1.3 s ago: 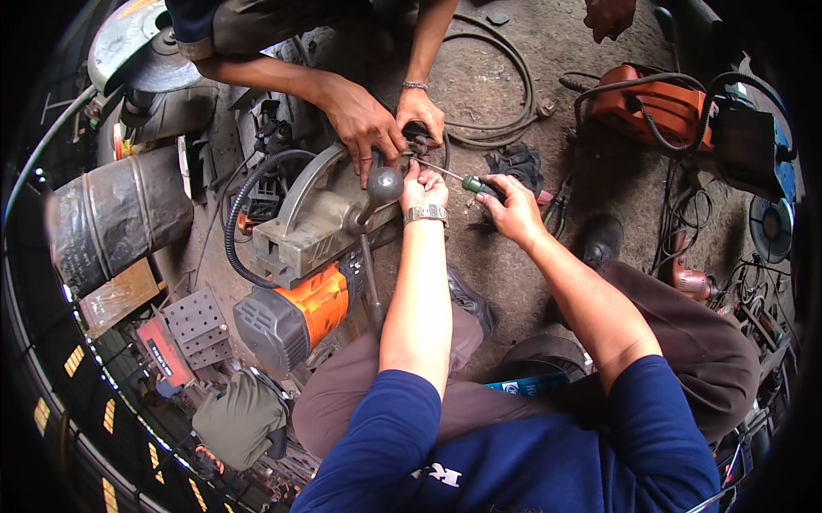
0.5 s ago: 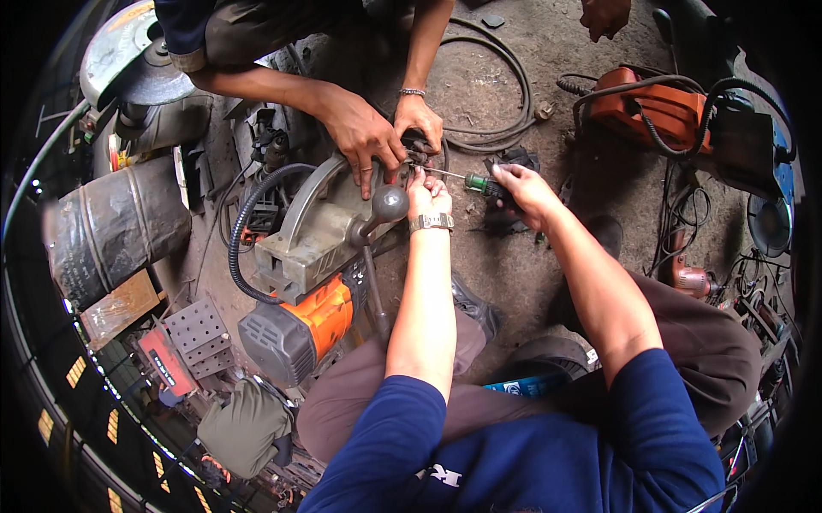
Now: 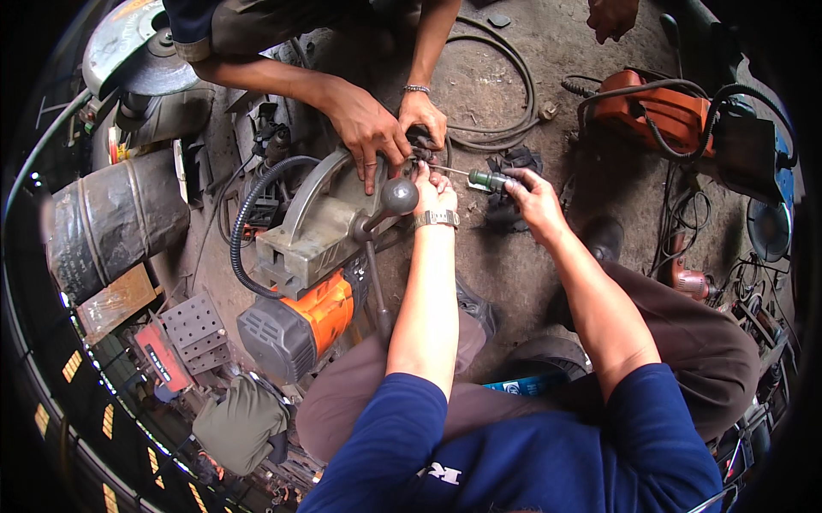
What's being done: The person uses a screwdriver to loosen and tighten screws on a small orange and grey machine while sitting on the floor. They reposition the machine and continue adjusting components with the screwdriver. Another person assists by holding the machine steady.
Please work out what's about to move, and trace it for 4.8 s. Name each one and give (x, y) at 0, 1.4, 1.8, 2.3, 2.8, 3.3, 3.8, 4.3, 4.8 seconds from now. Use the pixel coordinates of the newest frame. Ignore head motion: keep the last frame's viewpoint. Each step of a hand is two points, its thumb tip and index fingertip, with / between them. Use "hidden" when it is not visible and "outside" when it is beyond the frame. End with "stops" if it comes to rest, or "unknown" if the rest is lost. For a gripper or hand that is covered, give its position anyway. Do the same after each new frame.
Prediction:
green and black screwdriver: (478, 178) (477, 173) (465, 193) (474, 181) (475, 173) (476, 182) (470, 183) (474, 180) (475, 177)
right hand: (515, 163)/(506, 177) (510, 154)/(507, 166) (486, 172)/(467, 144) (514, 178)/(507, 193) (503, 168)/(497, 181) (505, 179)/(500, 176) (501, 174)/(492, 193) (503, 172)/(503, 175) (501, 179)/(499, 164)

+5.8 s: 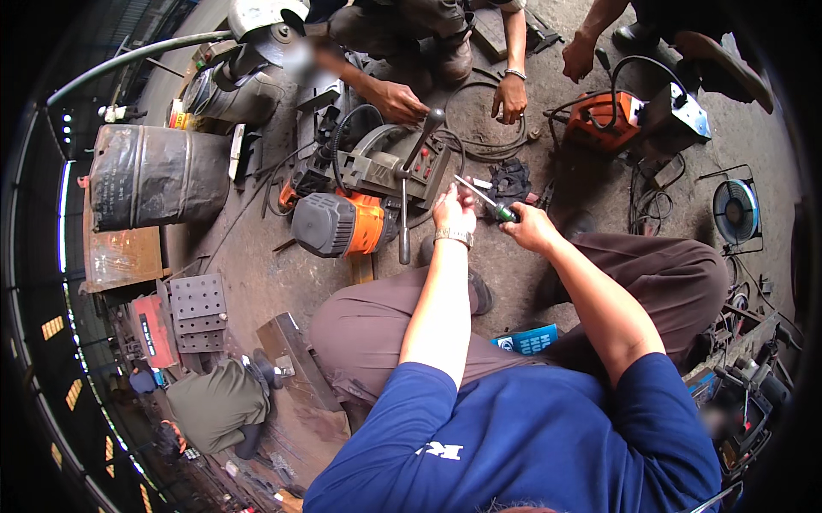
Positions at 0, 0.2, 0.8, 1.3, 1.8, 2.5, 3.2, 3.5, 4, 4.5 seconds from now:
green and black screwdriver: (497, 209) (505, 214) (507, 214) (503, 214) (507, 217) (483, 177) (477, 166) (477, 164) (478, 163) (472, 169)
left hand: (450, 181)/(455, 183) (446, 184)/(451, 183) (433, 171)/(439, 174) (438, 171)/(450, 174) (446, 176)/(454, 180) (439, 156)/(446, 153) (437, 154)/(439, 155) (429, 156)/(437, 153) (432, 154)/(438, 150) (422, 153)/(429, 151)
right hand: (505, 226)/(511, 211) (512, 236)/(519, 218) (517, 237)/(523, 219) (515, 237)/(518, 219) (516, 232)/(522, 228) (489, 187)/(500, 178) (483, 176)/(492, 166) (485, 173)/(492, 163) (486, 175)/(493, 163) (479, 181)/(486, 170)

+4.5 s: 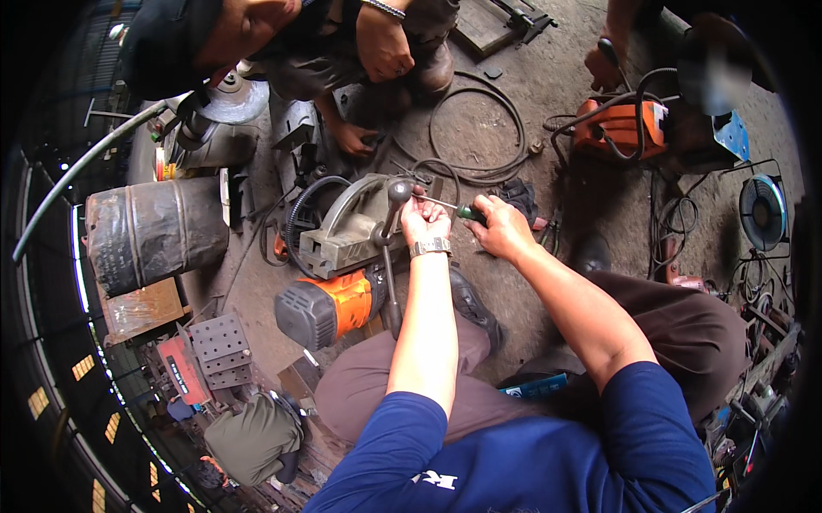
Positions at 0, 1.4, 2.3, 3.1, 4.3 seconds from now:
green and black screwdriver: (462, 210) (467, 204) (461, 200) (464, 196) (461, 191)
left hand: (406, 193)/(412, 190) (422, 190)/(425, 196) (413, 190)/(418, 190) (409, 187)/(412, 188) (420, 186)/(427, 182)
right hand: (473, 225)/(479, 209) (496, 196)/(493, 210) (485, 196)/(487, 187) (487, 193)/(486, 196) (485, 193)/(490, 185)

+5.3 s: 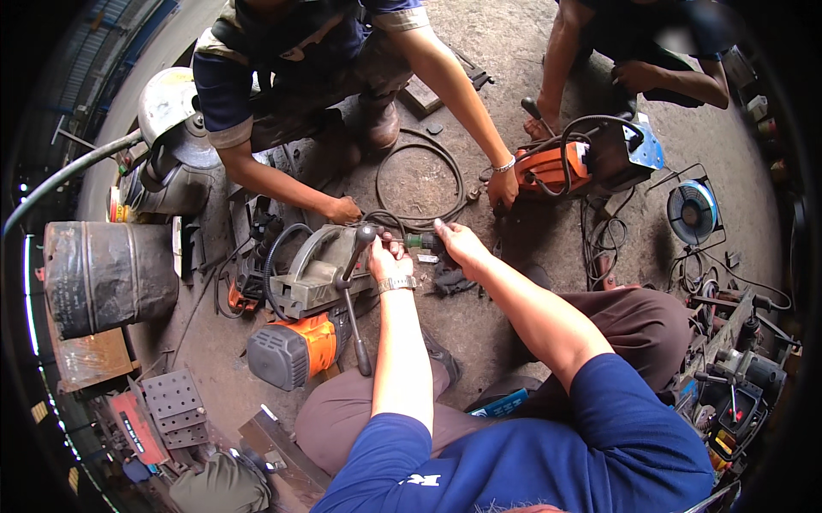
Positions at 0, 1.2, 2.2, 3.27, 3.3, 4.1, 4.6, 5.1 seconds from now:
green and black screwdriver: (414, 240) (408, 251) (398, 246) (401, 246) (402, 245) (399, 240) (401, 249) (399, 240)
left hand: (371, 233)/(380, 231) (363, 238)/(372, 233) (333, 270)/(316, 260) (350, 258)/(344, 246) (349, 259)/(343, 245) (346, 269)/(337, 257) (350, 266)/(339, 271) (333, 263)/(326, 250)
right hand: (437, 224)/(435, 237) (430, 244)/(426, 243) (418, 249)/(416, 237) (421, 249)/(422, 235) (421, 250)/(421, 236) (411, 240)/(416, 224) (408, 243)/(407, 253) (413, 244)/(410, 230)

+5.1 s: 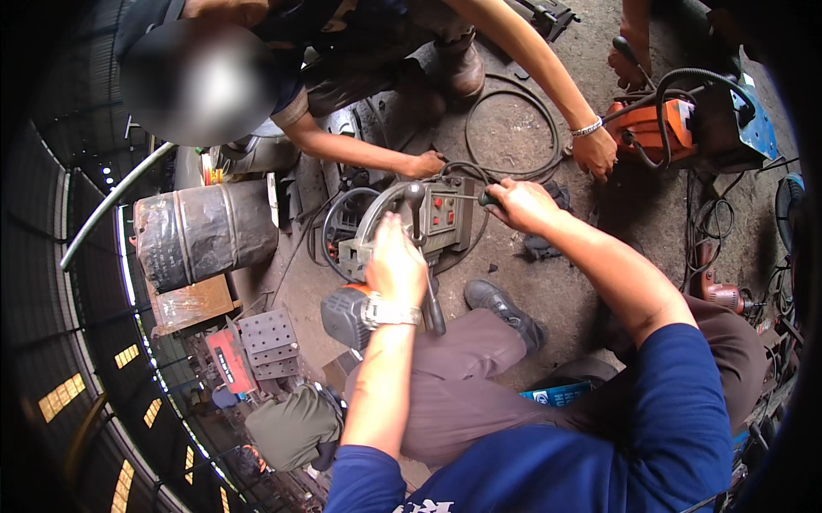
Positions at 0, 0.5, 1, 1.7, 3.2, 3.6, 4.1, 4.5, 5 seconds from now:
green and black screwdriver: (483, 199) (479, 198) (482, 201) (507, 248) (523, 300) (525, 294) stops
left hand: (404, 227)/(397, 212) (387, 214)/(371, 216) (388, 210)/(372, 209) (474, 279)/(484, 264) (454, 255)/(462, 252) (452, 253)/(463, 250) (453, 253)/(466, 247) stops
right hand: (497, 204)/(495, 189) (498, 209)/(479, 194) (487, 199)/(491, 204) (510, 256)/(520, 249) (530, 313)/(531, 299) (533, 308)/(535, 287) (538, 299)/(533, 294) (537, 299)/(532, 294) (536, 302)/(535, 289)

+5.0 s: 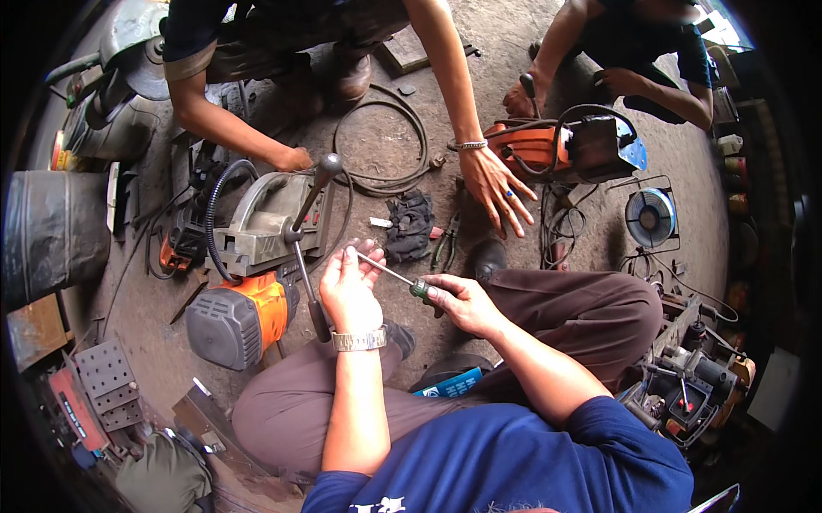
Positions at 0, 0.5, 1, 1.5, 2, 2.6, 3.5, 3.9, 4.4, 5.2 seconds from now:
green and black screwdriver: (416, 286) (419, 289) (425, 277) (403, 258) (373, 239) stops
left hand: (348, 248)/(356, 243) (350, 249)/(359, 243) (359, 240)/(362, 238) (344, 241)/(353, 239) (320, 232)/(326, 227) (324, 232)/(329, 228) (328, 232)/(331, 228) (329, 227)/(333, 223) stops
right hand: (428, 292)/(420, 282) (429, 294)/(422, 284) (436, 295)/(438, 273) (427, 261)/(428, 249) (391, 244)/(393, 234) (394, 244)/(395, 234) (393, 229)/(392, 237) (404, 221)/(399, 233) (402, 221)/(397, 233) (398, 228)/(394, 233)

